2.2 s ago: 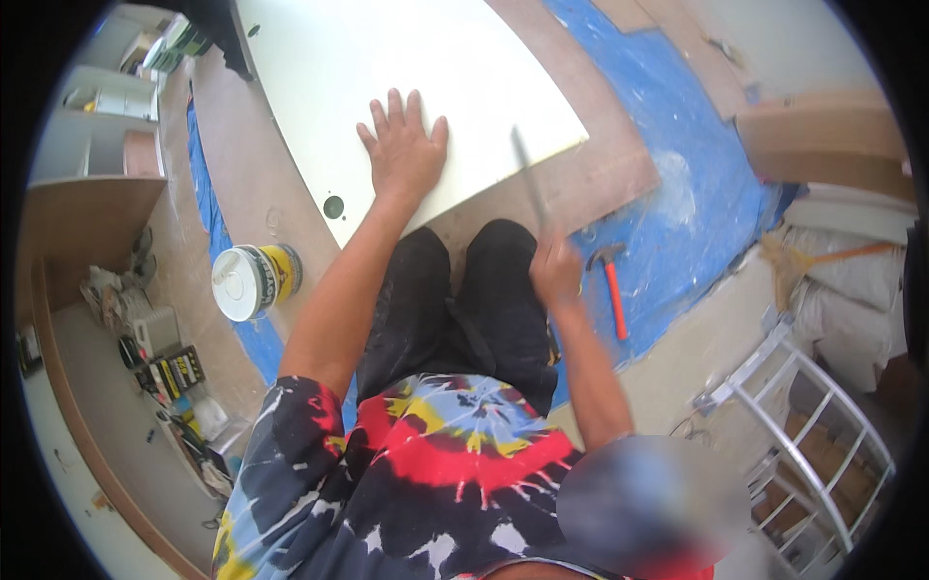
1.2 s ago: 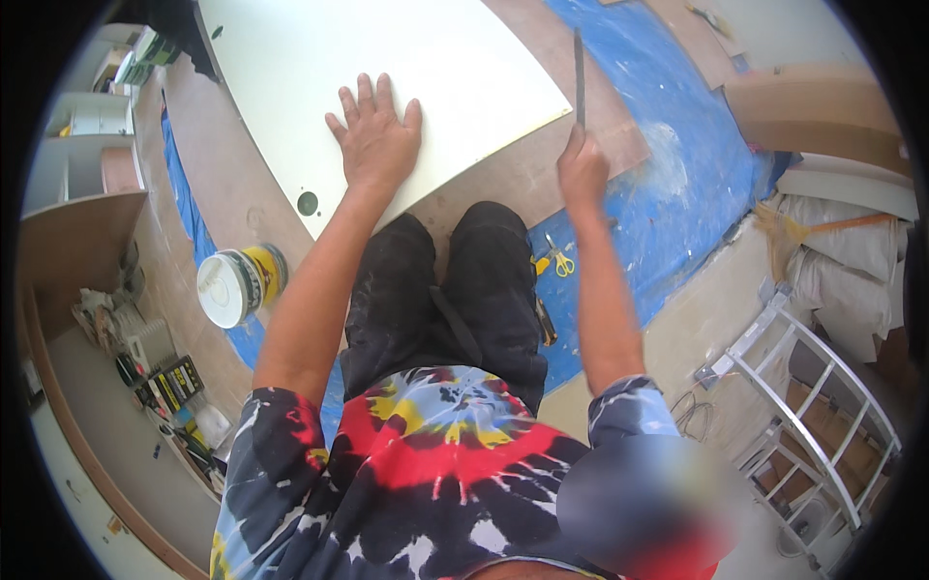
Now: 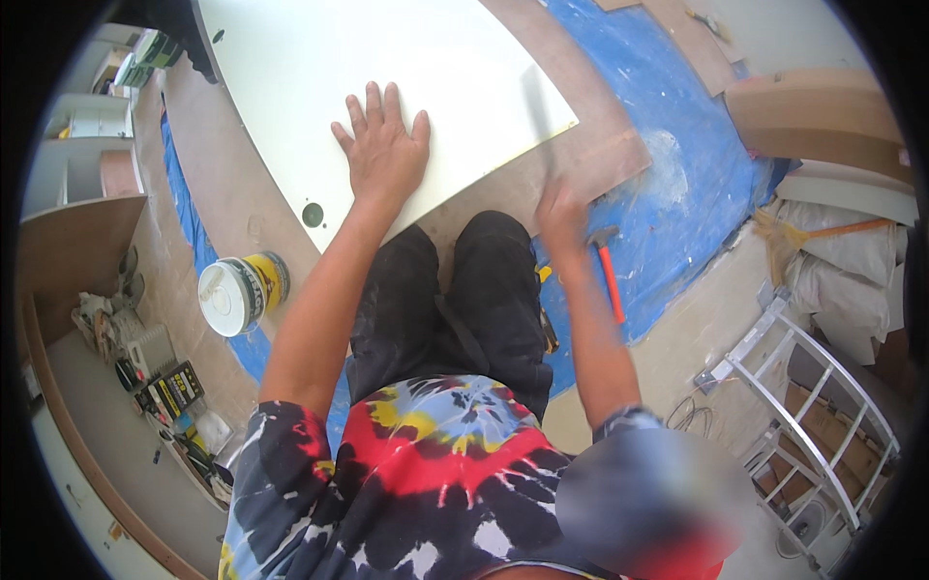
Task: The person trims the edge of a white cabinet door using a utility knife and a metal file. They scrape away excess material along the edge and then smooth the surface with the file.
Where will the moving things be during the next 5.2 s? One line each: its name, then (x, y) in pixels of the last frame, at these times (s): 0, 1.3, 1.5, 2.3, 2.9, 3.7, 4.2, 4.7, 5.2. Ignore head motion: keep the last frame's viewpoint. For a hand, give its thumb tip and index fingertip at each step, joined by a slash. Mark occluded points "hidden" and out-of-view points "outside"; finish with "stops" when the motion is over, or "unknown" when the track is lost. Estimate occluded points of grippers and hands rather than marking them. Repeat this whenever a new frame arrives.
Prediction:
metal file with red and black handle: (552, 157) (513, 237) (431, 208) (402, 97) (421, 172) (547, 246) (537, 163) (542, 173) (510, 240)
right hand: (537, 199)/(545, 208) (511, 264)/(495, 264) (497, 242)/(492, 242) (496, 186)/(498, 197) (519, 174)/(504, 186) (540, 276)/(522, 284) (526, 193)/(536, 204) (533, 189)/(542, 199) (513, 237)/(524, 247)

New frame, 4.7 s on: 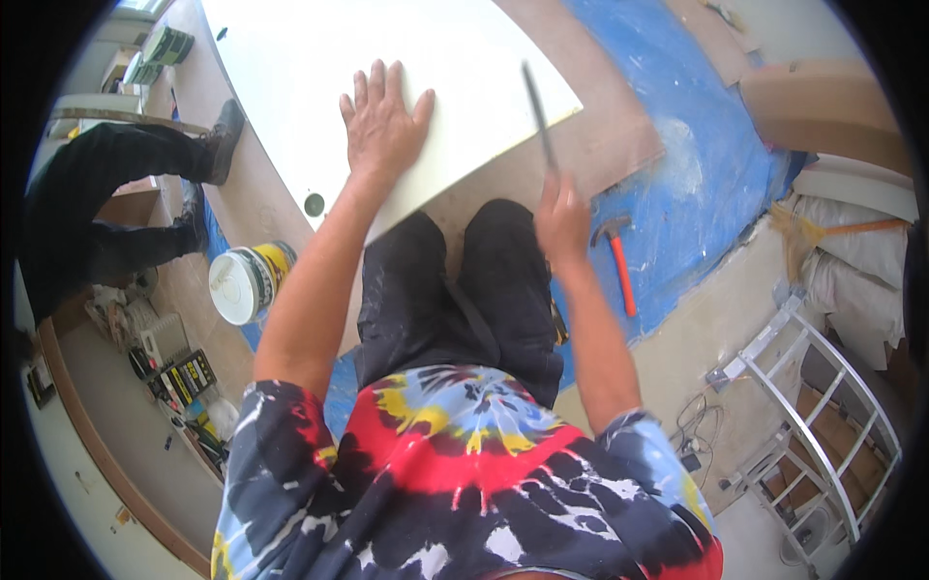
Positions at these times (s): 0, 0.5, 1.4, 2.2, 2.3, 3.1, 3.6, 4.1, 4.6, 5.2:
metal file with red and black handle: (552, 162) (518, 230) (548, 146) (563, 165) (530, 212) (573, 150) (623, 245) (578, 282) (595, 127) (611, 148)
right hand: (542, 178)/(552, 190) (521, 228)/(533, 238) (538, 174)/(549, 188) (560, 178)/(567, 195) (536, 211)/(545, 227) (563, 180)/(572, 193) (618, 247)/(606, 261) (567, 278)/(562, 290) (560, 103)/(567, 126) (586, 153)/(583, 161)

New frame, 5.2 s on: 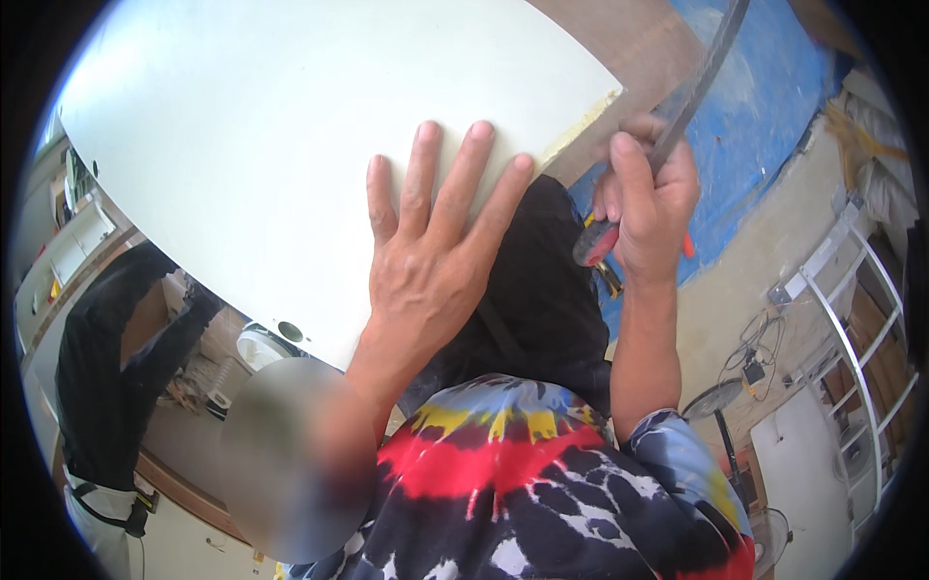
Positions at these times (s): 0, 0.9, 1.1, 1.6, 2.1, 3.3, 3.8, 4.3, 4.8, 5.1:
metal file with red and black handle: (668, 142) (631, 242) stops
yellow utility knife: (589, 222) (589, 222) (589, 222) (589, 222) (588, 235) (559, 245) (568, 231) hidden hidden hidden
black and orange hand tool: (610, 278) (615, 292) (602, 283) (608, 259) hidden hidden hidden hidden hidden hidden
left hand: (479, 222)/(519, 163) (321, 269)/(308, 238) (211, 215)/(188, 193) (220, 179)/(185, 162) (223, 178)/(187, 161) (231, 163)/(195, 145) (226, 160)/(191, 144) (227, 163)/(190, 145) (227, 168)/(191, 149) unknown
right hand: (623, 137)/(618, 139) (582, 258)/(587, 250) (616, 245)/(613, 243) (634, 212)/(643, 212) (598, 202)/(616, 200) (653, 98)/(625, 75) (636, 80)/(635, 61) (629, 48)/(640, 50) (475, 207)/(478, 195) (627, 53)/(633, 58)

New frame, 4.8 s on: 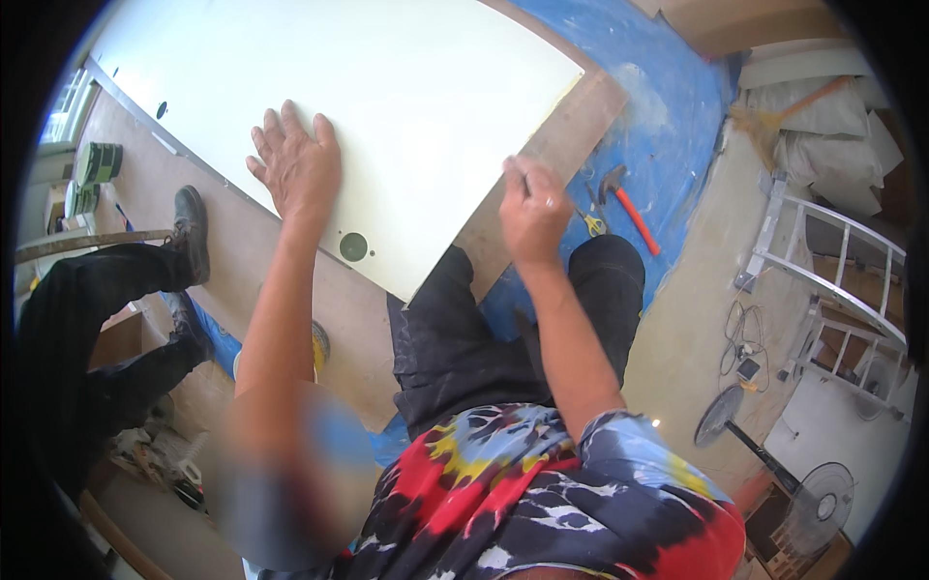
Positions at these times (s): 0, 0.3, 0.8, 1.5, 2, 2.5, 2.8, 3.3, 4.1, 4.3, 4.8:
right hand: (516, 161)/(518, 154) (589, 73)/(592, 78) (515, 158)/(518, 154) (501, 166)/(506, 163) (580, 74)/(583, 79) (554, 106)/(555, 98) (576, 79)/(580, 76) (552, 111)/(556, 107) (590, 74)/(592, 77) (540, 129)/(542, 125) (579, 82)/(581, 81)

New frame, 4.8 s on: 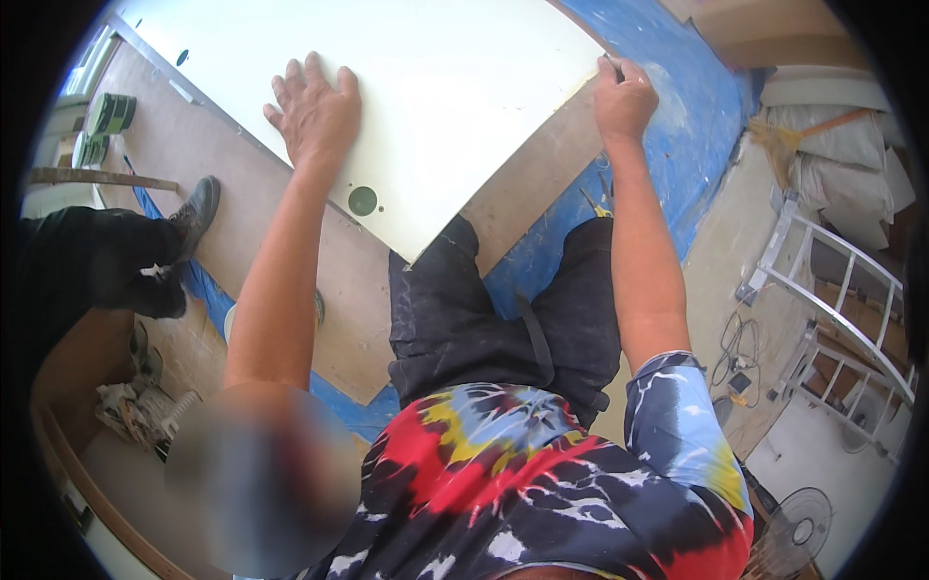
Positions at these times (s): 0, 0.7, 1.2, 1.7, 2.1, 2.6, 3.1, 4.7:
metal file with red and black handle: (606, 197) (606, 197) (606, 197) (606, 197) (606, 197) (606, 197) (606, 197) (566, 197)
yellow utility knife: hidden hidden hidden (493, 293) (567, 262) (635, 232) (624, 277) (624, 277)
left hand: (343, 73)/(306, 55) (345, 72)/(307, 53) (341, 74)/(303, 55) (339, 74)/(303, 56) (341, 75)/(304, 56) (435, 174)/(412, 118) (546, 102)/(568, 63) (427, 54)/(379, 32)
right hand: (598, 65)/(600, 66) (608, 60)/(609, 61) (540, 125)/(542, 121) (431, 250)/(429, 246) (519, 145)/(522, 146) (640, 189)/(635, 193) (598, 249)/(606, 246) (582, 179)/(588, 180)

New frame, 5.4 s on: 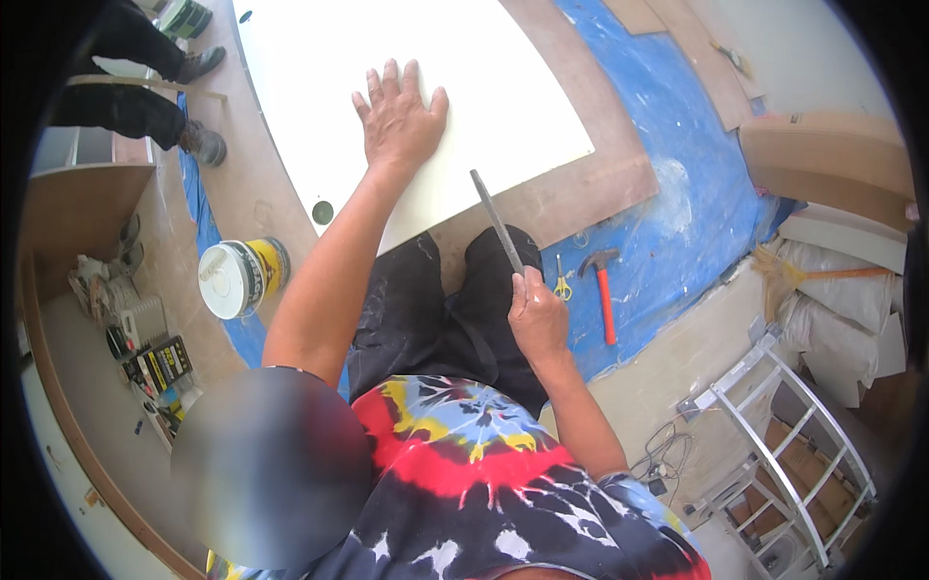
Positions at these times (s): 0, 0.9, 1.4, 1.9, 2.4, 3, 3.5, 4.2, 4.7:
metal file with red and black handle: (514, 261) (557, 171) (499, 254) (579, 165) (530, 228) (523, 230) (566, 164) (574, 176) (658, 195)
right hand: (524, 257)/(531, 261) (528, 227)/(535, 236) (519, 249)/(527, 253) (560, 202)/(565, 208) (535, 228)/(540, 236) (528, 234)/(535, 241) (551, 201)/(556, 210) (553, 207)/(558, 218) (648, 201)/(640, 206)

